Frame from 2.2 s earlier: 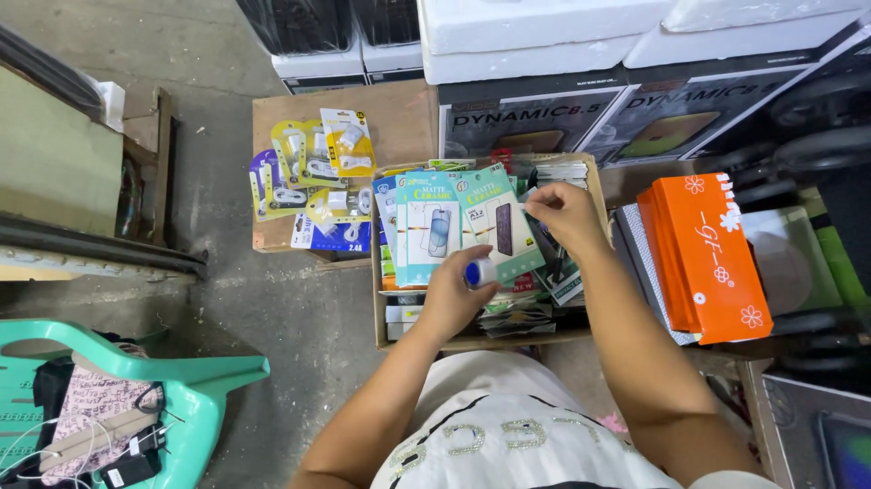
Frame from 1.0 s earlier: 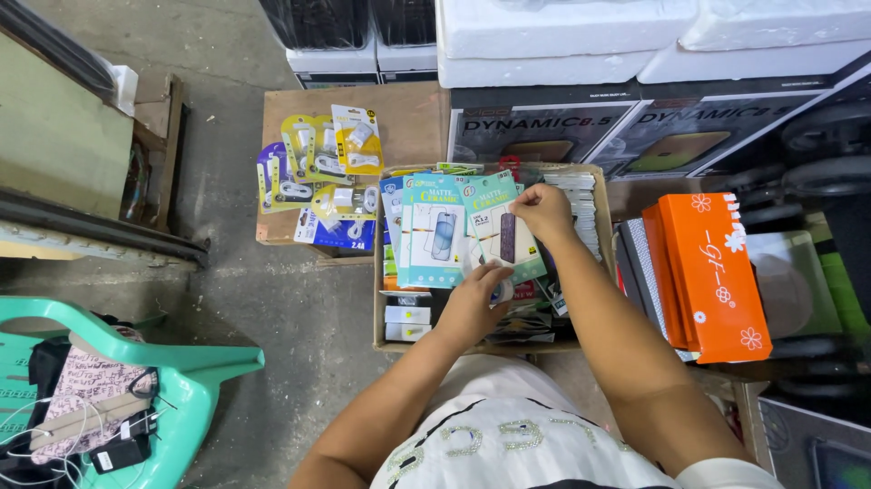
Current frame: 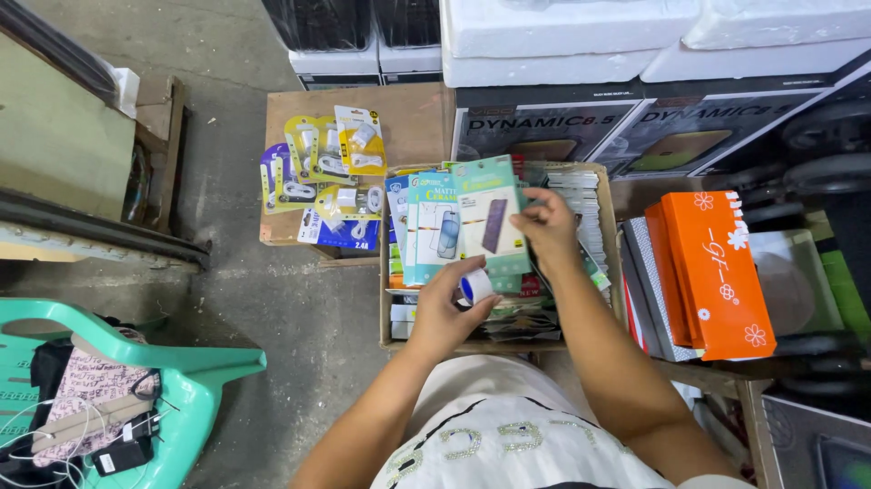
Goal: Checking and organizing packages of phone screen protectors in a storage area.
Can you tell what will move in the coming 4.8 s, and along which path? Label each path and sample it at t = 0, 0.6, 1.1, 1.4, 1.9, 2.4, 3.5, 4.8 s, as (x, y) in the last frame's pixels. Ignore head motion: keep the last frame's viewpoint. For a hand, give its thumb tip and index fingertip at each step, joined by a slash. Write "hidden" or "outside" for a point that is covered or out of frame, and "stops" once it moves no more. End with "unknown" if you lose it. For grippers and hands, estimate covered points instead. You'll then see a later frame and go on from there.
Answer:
clear tape roll with blue core: (475, 287) (453, 278) (488, 282) (488, 282) (489, 282) (491, 283) (616, 294) (637, 294)
teal screen protector bundle labeled A12: (490, 217) (448, 232) stops
left hand: (496, 300)/(480, 260) (468, 288)/(456, 255) (499, 295)/(498, 261) (500, 295)/(498, 262) (499, 295)/(498, 262) (500, 293)/(499, 260) (626, 313)/(629, 275) (647, 310)/(648, 270)
right hand: (511, 219)/(524, 192) (509, 229)/(532, 209) (522, 233)/(526, 214) (522, 231)/(523, 219) (518, 215)/(527, 216) (515, 218)/(524, 218) (757, 250)/(762, 250) (750, 241)/(760, 237)

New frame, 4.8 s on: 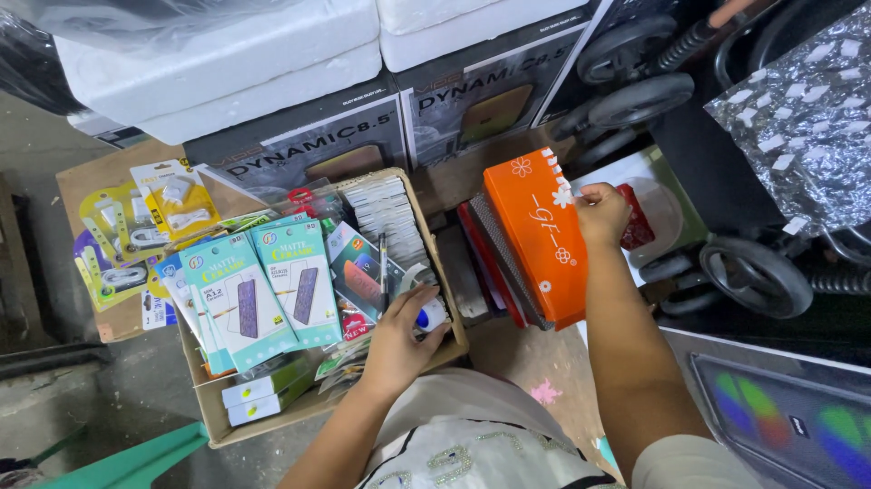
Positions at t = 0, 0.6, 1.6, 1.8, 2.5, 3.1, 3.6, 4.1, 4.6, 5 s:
clear tape roll with blue core: (429, 315) (422, 314) (423, 318) (422, 319) (423, 320) (388, 326) (309, 341) (298, 346) stops
left hand: (445, 327)/(432, 288) (438, 326)/(426, 287) (440, 329)/(426, 291) (441, 329)/(428, 292) (440, 329)/(426, 292) (407, 334)/(388, 298) (328, 348)/(305, 315) (313, 357)/(300, 324) stops
right hand: (574, 199)/(581, 193) (575, 195)/(574, 189) (575, 204)/(574, 201) (567, 202)/(574, 200) (564, 192)/(571, 191) (570, 176)/(593, 159) (328, 285)/(323, 275) (317, 285)/(306, 263) stops

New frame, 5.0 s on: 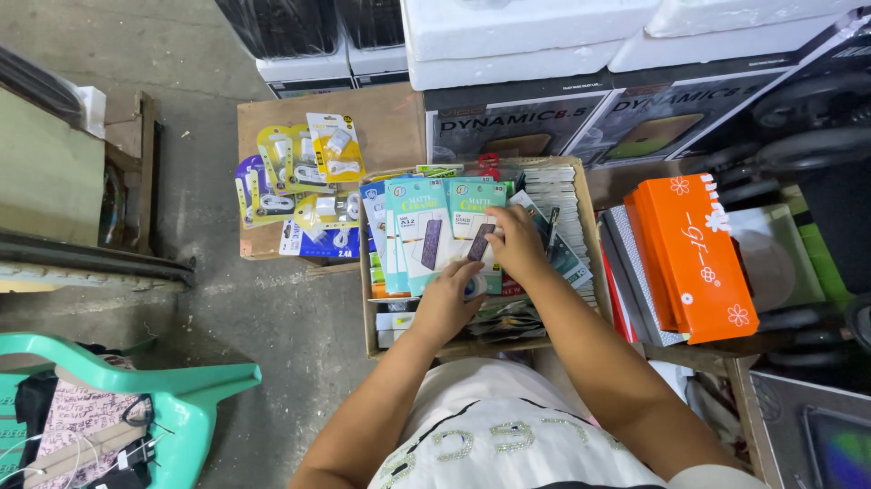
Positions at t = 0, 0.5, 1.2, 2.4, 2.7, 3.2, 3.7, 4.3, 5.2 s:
clear tape roll with blue core: (472, 285) (472, 286) (470, 286) (471, 284) (470, 282) (469, 275) (474, 276) (470, 269) (459, 266)
left hand: (483, 298)/(482, 265) (482, 299)/(481, 266) (482, 297)/(481, 265) (481, 296)/(480, 264) (480, 294)/(478, 262) (489, 286)/(478, 249) (494, 287)/(481, 250) (487, 279)/(473, 243) (470, 279)/(467, 245)
right hand: (486, 237)/(487, 212) (488, 237)/(485, 230) (484, 228)/(488, 214) (506, 217)/(514, 217) (514, 226)/(518, 215) (512, 242)/(514, 235) (524, 239)/(522, 238) (510, 256)/(508, 247) (482, 269)/(482, 258)

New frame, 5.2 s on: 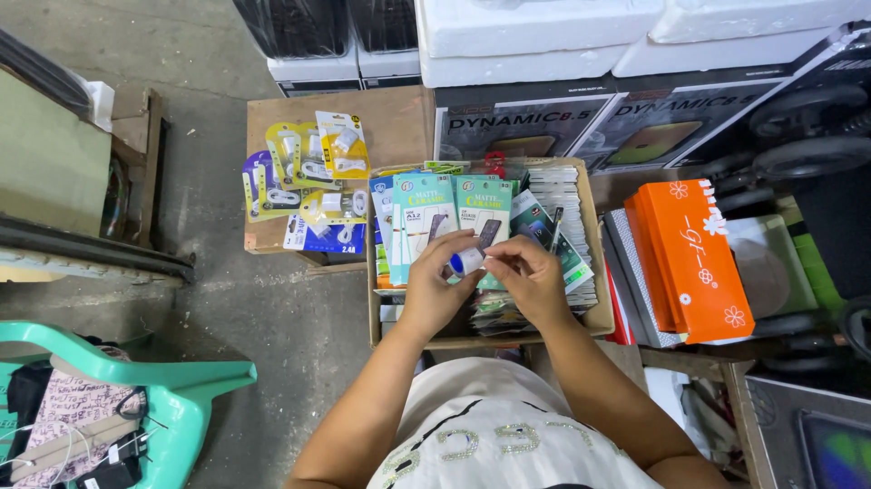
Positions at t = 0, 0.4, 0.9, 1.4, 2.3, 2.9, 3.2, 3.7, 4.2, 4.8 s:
clear tape roll with blue core: (465, 261) (474, 265) (476, 267) (477, 267) (482, 291) stops
left hand: (476, 274)/(475, 240) (484, 283)/(484, 237) (489, 282)/(485, 239) (491, 283)/(486, 240) (479, 312)/(490, 273) stops
right hand: (488, 265)/(488, 254) (489, 266)/(491, 253) (489, 269)/(488, 251) (491, 265)/(494, 258) (499, 215)/(508, 203) (497, 214)/(506, 203) (494, 214)/(505, 203) (494, 215)/(506, 204) (512, 209)/(516, 199) (506, 215)/(514, 199)

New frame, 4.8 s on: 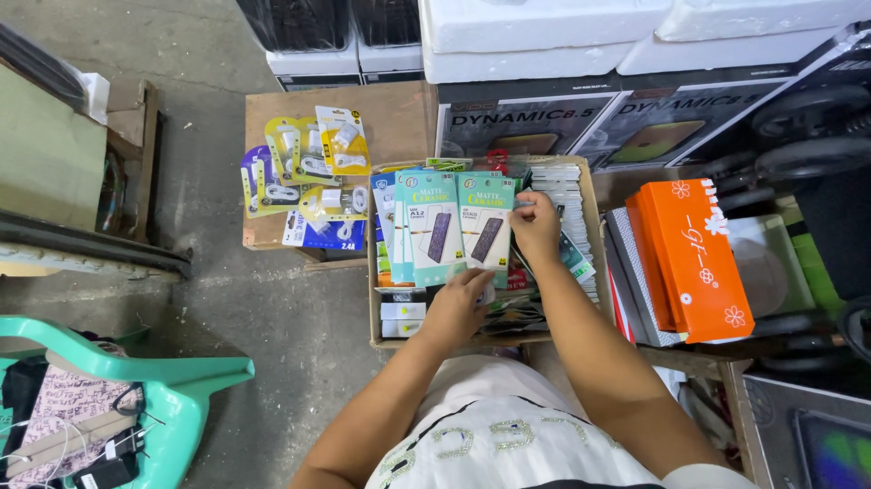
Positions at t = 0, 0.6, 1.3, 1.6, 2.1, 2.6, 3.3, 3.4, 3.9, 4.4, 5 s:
clear tape roll with blue core: (485, 292) (483, 292) (432, 291) (422, 283) (429, 282) (430, 281) (511, 251) (524, 244) (537, 270) hidden hidden
teal screen protector bundle with purple phone picture: (485, 232) (483, 231) (537, 201) (445, 223) (435, 217) stops
teal screen protector bundle with blue phone picture: hidden hidden (475, 212) (475, 212) (474, 225) (485, 226) (645, 256) (658, 257) (666, 255) (591, 272) (538, 279)
left hand: (481, 311)/(492, 273) (480, 309)/(490, 273) (445, 300)/(435, 265) (437, 292)/(423, 256) (438, 296)/(431, 260) (440, 294)/(433, 257) (524, 267)/(518, 228) (531, 261)/(530, 225) (541, 291)/(546, 243) (519, 255)/(512, 233) (489, 256)/(475, 236)
right hand: (509, 213)/(518, 198) (509, 206)/(519, 198) (543, 211)/(549, 197) (465, 230)/(470, 213) (490, 213)/(508, 193) (499, 206)/(503, 192) (645, 236)/(655, 223) (647, 238)/(657, 228) (635, 236)/(644, 222) (538, 233)/(535, 209) (516, 232)/(513, 216)

